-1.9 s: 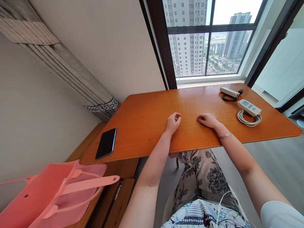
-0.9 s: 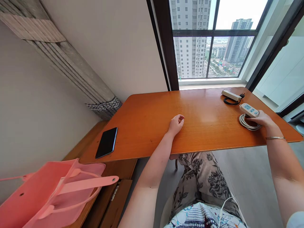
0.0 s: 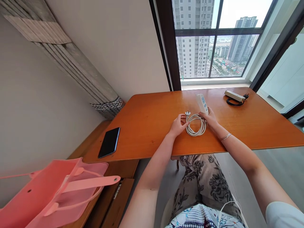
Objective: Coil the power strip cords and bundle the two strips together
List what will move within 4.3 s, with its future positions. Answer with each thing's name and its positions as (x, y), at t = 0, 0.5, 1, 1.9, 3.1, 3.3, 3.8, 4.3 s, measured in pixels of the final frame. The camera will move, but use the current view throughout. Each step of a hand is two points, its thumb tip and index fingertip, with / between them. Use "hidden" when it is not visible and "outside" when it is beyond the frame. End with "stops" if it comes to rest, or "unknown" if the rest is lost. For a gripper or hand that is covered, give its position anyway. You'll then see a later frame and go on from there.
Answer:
white power strip with white cord: (203, 104) (205, 106) (202, 108) (208, 105) (225, 105) (226, 105) (230, 105) (231, 104)
left hand: (189, 122)/(186, 116) (189, 122)/(186, 114) (190, 123)/(190, 117) (190, 123)/(189, 119) (183, 120)/(173, 110) (173, 115)/(168, 109) (152, 115)/(148, 110) (170, 112)/(168, 107)
right hand: (198, 112)/(202, 109) (201, 114)/(205, 112) (201, 113)/(202, 115) (205, 111)/(207, 111) (224, 105)/(221, 109) (224, 104)/(222, 109) (226, 106)/(224, 109) (227, 104)/(226, 108)

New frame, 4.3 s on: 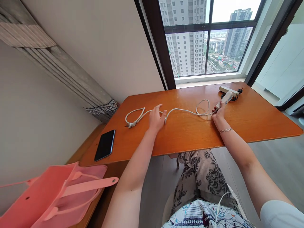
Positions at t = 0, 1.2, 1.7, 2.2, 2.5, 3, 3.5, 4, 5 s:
white power strip with white cord: (225, 99) (267, 109) (271, 112) (268, 113) stops
cream power strip with black cord: (229, 90) (229, 90) (229, 90) (229, 90) (229, 92) (223, 98) (202, 109) (197, 117) (195, 113)
left hand: (164, 112)/(161, 107) (146, 120)/(144, 125) (151, 119)/(146, 124) (173, 116)/(172, 115) (179, 118)/(181, 117) (180, 118)/(181, 117) (189, 122)/(186, 114) (181, 113)/(182, 117) (165, 110)/(173, 112)
right hand: (221, 100)/(220, 104) (259, 109)/(270, 110) (268, 110)/(279, 113) (227, 103)/(229, 99) (221, 102)/(225, 97) (213, 101)/(212, 100) (189, 116)/(184, 112) (201, 109)/(198, 106) (199, 118)/(200, 108)

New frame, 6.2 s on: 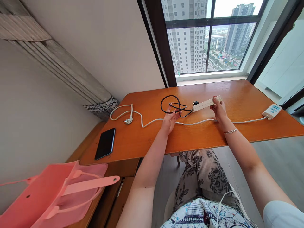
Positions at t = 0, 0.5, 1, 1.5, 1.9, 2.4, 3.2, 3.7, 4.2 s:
cream power strip with black cord: (207, 104) (206, 106) (208, 105) (226, 98) (226, 98) (219, 100) (293, 107) (296, 120) (282, 117)
left hand: (175, 112)/(174, 104) (170, 110)/(168, 115) (154, 108)/(156, 104) (160, 110)/(156, 106) (173, 117)/(171, 112) (177, 115)/(175, 114) (119, 99)/(119, 100) (137, 110)/(137, 108) unknown
right hand: (212, 98)/(214, 98) (211, 99)/(213, 97) (214, 98)/(215, 96) (239, 99)/(230, 101) (238, 98)/(230, 101) (233, 95)/(224, 100) outside/(299, 103) outside/(298, 112) (287, 111)/(297, 112)

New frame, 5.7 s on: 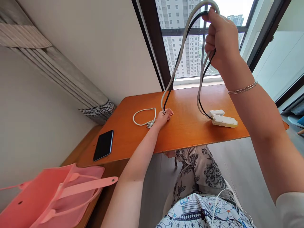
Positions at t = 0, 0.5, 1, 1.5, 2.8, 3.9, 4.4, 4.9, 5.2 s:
white power strip with white cord: (217, 113) (212, 113) (196, 114) (182, 113) (187, 117) (192, 118) (189, 120) stops
cream power strip with black cord: (225, 122) (221, 121) (202, 126) (187, 126) (187, 128) (194, 127) (191, 130) stops
left hand: (172, 107)/(172, 113) (198, 108)/(191, 102) (182, 102)/(183, 104) (169, 110)/(172, 105) (169, 106)/(166, 109) (176, 105)/(172, 113) (174, 109)/(170, 115) (174, 110)/(170, 116) (174, 112)/(170, 116)
right hand: (210, 8)/(203, 18) outside/(197, 8) (227, 7)/(213, 17) (218, 70)/(216, 78) (221, 106)/(222, 106) (244, 108)/(243, 104) (240, 101)/(242, 105) (246, 103)/(246, 100) (238, 108)/(236, 106)

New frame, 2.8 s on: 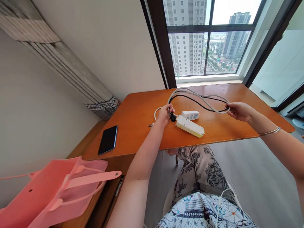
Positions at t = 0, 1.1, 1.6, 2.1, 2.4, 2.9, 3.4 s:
cream power strip with black cord: (190, 127) (197, 126) (194, 128) stops
left hand: (172, 104)/(170, 107) (179, 103)/(176, 110) (178, 107)/(173, 113) (177, 108)/(173, 114) (178, 110)/(174, 114) (176, 109)/(172, 114) (176, 107)/(173, 114)
right hand: (225, 106)/(226, 106) (250, 109)/(249, 104) (246, 101)/(248, 105) (252, 103)/(252, 100) (243, 108)/(241, 106) (242, 113)/(243, 112) (237, 113)/(238, 110)

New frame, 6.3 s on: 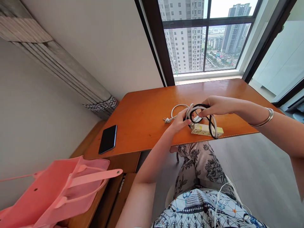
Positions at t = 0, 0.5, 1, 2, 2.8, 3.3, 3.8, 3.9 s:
white power strip with white cord: (198, 119) (190, 120) (194, 124) (193, 120) (191, 129) (187, 132) (184, 135) (183, 136)
cream power strip with black cord: (207, 130) (194, 131) (199, 133) (199, 122) (200, 130) (197, 141) (194, 139) (193, 143)
left hand: (191, 118)/(193, 115) (180, 104)/(175, 111) (185, 110)/(182, 114) (196, 91)/(183, 75) (202, 98)/(194, 96) (189, 91)/(183, 94) (194, 103)/(188, 98) (192, 103)/(187, 99)
right hand: (196, 118)/(203, 117) (244, 103)/(236, 104) unknown

